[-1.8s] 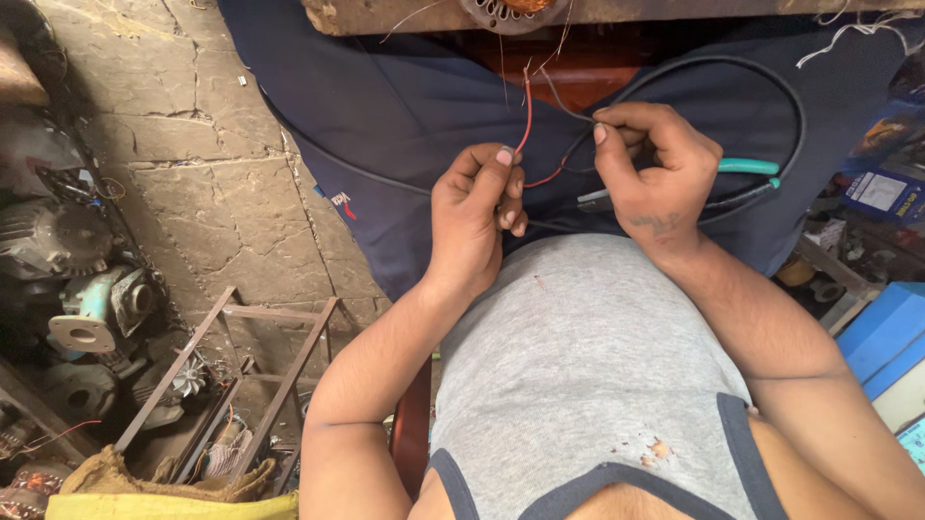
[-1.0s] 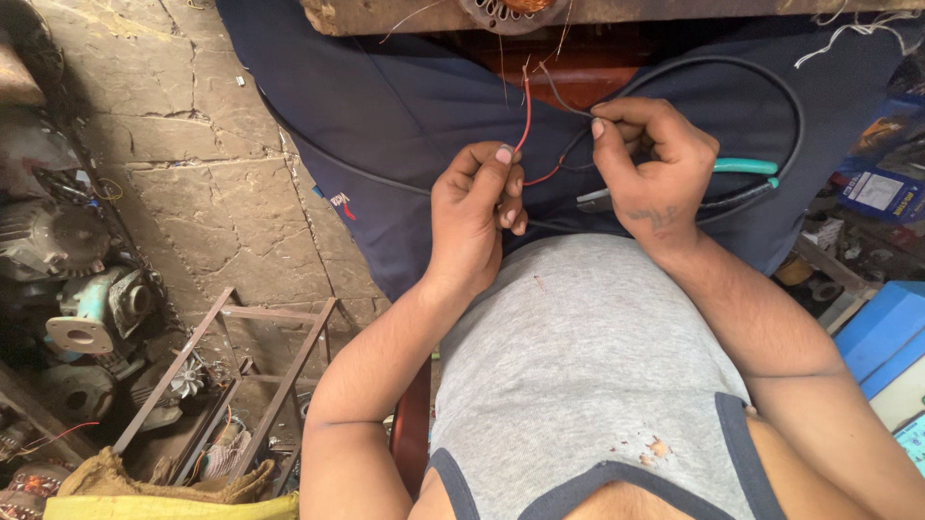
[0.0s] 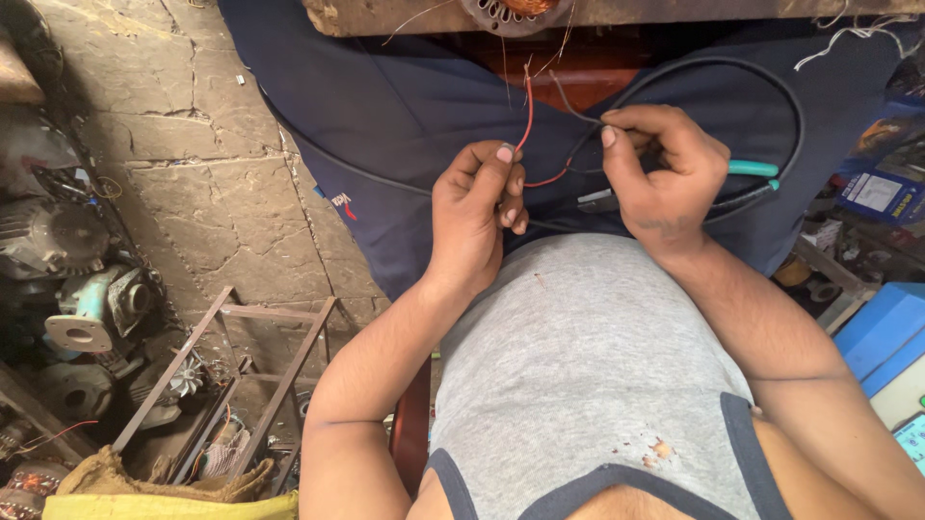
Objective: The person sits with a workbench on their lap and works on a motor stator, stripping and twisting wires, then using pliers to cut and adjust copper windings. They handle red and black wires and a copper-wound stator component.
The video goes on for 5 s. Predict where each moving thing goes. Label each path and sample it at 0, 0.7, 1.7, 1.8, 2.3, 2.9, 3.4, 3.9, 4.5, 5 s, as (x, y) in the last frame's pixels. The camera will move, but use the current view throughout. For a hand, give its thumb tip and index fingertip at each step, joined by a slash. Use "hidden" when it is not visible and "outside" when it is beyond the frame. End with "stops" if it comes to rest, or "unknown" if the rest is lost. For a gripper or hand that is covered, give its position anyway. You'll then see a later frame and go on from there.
black cable with red and black leads: (571, 160) (582, 159) (592, 152) stops
left hand: (505, 149)/(514, 161) (512, 156)/(521, 163) (512, 160)/(532, 152) (509, 158)/(527, 150) (510, 155)/(528, 147) (514, 157)/(533, 150) stops
right hand: (611, 126)/(614, 119) (623, 116)/(625, 108) (651, 113)/(654, 107) (651, 117)/(655, 112) (646, 111)/(648, 108) (644, 110)/(646, 107) (635, 114)/(641, 106) stops

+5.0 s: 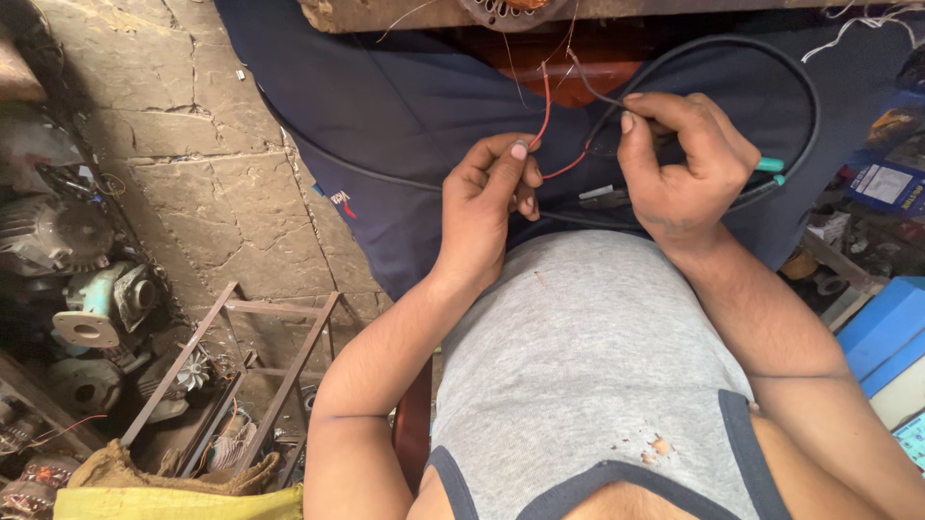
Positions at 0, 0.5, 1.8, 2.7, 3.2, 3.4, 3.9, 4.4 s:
black cable with red and black leads: (588, 144) (588, 143) (558, 133) (554, 131) (554, 128) (555, 130) (565, 122) (632, 94)
left hand: (518, 148)/(538, 143) (518, 148)/(537, 144) (455, 123)/(460, 92) (446, 114)/(457, 91) (447, 112)/(459, 88) (446, 112)/(459, 88) (465, 133)/(478, 108) (598, 138)/(613, 120)
right hand: (633, 108)/(635, 103) (631, 108)/(636, 101) (618, 126)/(616, 115) (613, 128)/(609, 118) (612, 126)/(609, 118) (612, 128)/(609, 118) (635, 123)/(634, 109) (690, 137)/(687, 101)

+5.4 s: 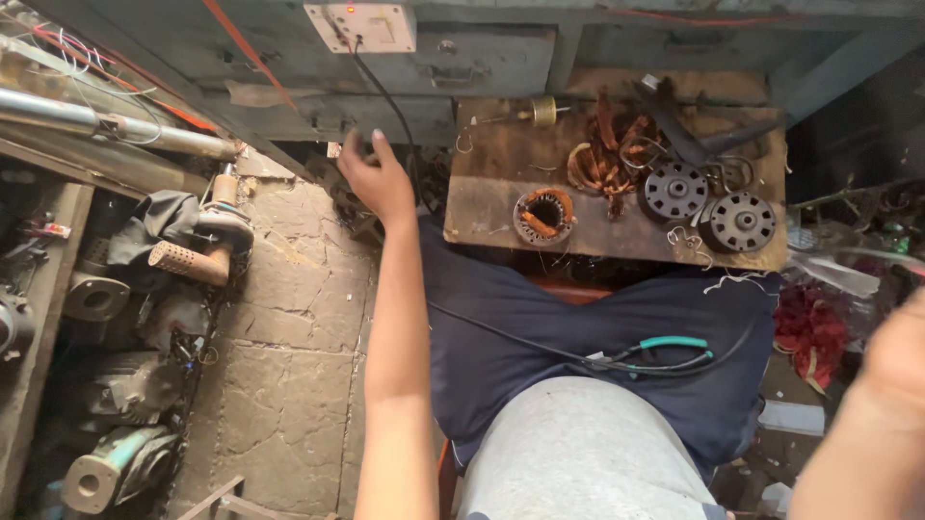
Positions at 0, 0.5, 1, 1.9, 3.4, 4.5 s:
black cable with red and black leads: (601, 345) (598, 353) (587, 337) (509, 318) stops
small silver stator with loose copper coils: (545, 217) (545, 217) (545, 217) (604, 234) (648, 241) (620, 237)
left hand: (386, 130)/(367, 127) (358, 192)/(358, 183) (377, 250)/(370, 247) (557, 271)/(549, 211) (652, 333)/(631, 231) (623, 303)/(624, 230)

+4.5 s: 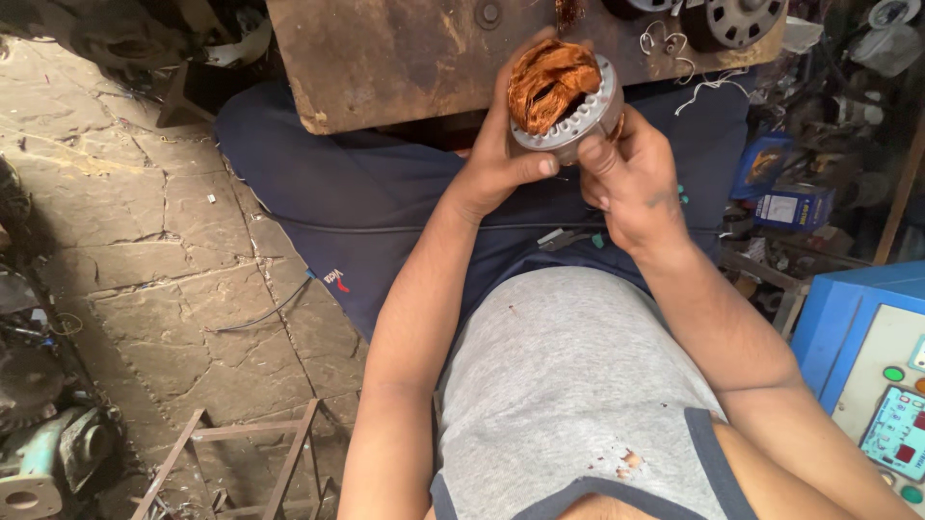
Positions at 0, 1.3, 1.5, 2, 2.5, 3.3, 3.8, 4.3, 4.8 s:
small silver stator with loose copper coils: (565, 98) (579, 177) (578, 184) (600, 187) (589, 167) (580, 185) (593, 198) (600, 191) (627, 249)
left hand: (554, 167)/(537, 41) (536, 249)/(573, 109) (539, 252)/(586, 123) (595, 255)/(608, 132) (573, 264)/(574, 107) (537, 278)/(567, 117) (542, 290)/(573, 129) (547, 280)/(571, 119) (586, 338)/(627, 183)
right hand: (600, 141)/(578, 121) (611, 194)/(634, 83) (579, 166)/(588, 97) (626, 160)/(623, 106) (576, 246)/(646, 150) (549, 252)/(616, 168) (560, 284)/(624, 218) (613, 252)/(652, 187) (658, 183)/(658, 135)

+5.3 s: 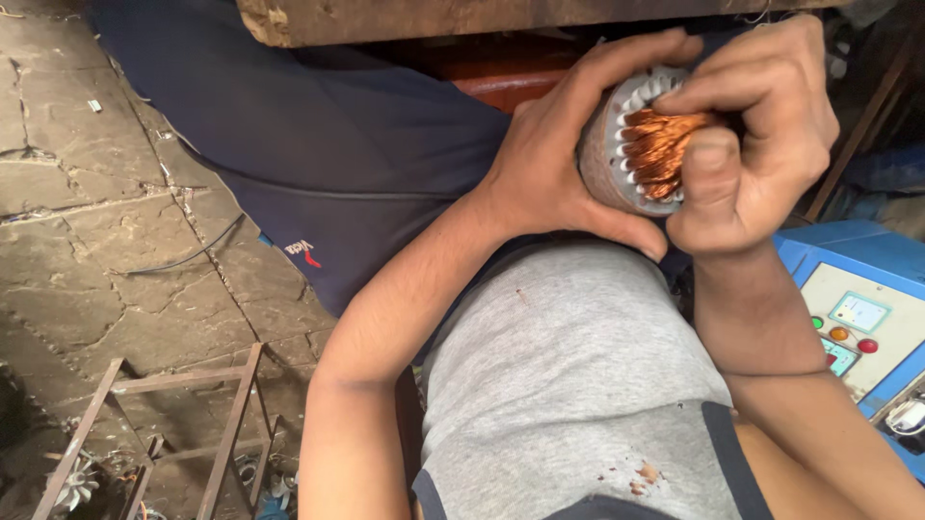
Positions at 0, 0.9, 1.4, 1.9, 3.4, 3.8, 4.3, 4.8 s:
small silver stator with loose copper coils: (647, 143) (593, 144) (585, 141) (689, 89) outside outside stops
left hand: (659, 267)/(657, 42) (476, 88)/(612, 66) (503, 117)/(596, 35) (656, 180)/(638, 32) outside (534, 190)/(541, 157) (507, 192)/(508, 166) (335, 182)/(370, 195)
right hand: (702, 142)/(680, 95) (787, 306)/(746, 233) (585, 236)/(622, 149) (833, 11)/(730, 8) (603, 78)/(607, 51) (592, 76)/(598, 57) (590, 188)/(593, 176) (569, 152)/(570, 138)

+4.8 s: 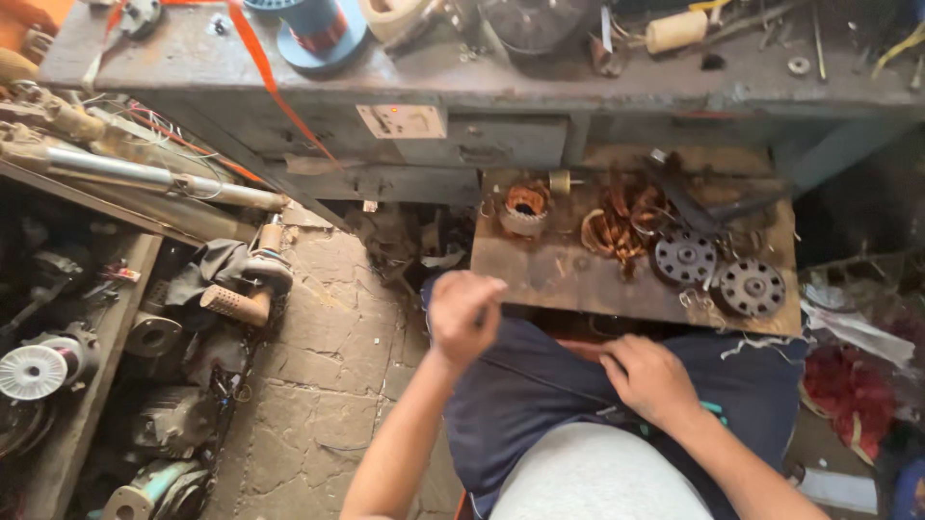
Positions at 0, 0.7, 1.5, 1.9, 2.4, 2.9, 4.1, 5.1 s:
larger brown stator with tied copper windings: hidden hidden hidden (431, 54) (707, 356) (729, 387) (738, 379) (723, 384)
left hand: (489, 294)/(498, 285) (280, 12)/(267, 1) outside (359, 70)/(356, 22) (643, 336)/(675, 307) (666, 347)/(707, 330) (668, 321)/(755, 343) (661, 322)/(785, 365)
right hand: (605, 359)/(607, 353) (561, 103)/(574, 96) (551, 87)/(559, 90) (558, 89)/(563, 75) (796, 363)/(747, 307) (821, 436)/(820, 344) (778, 452)/(885, 435) (739, 483)/(747, 476)

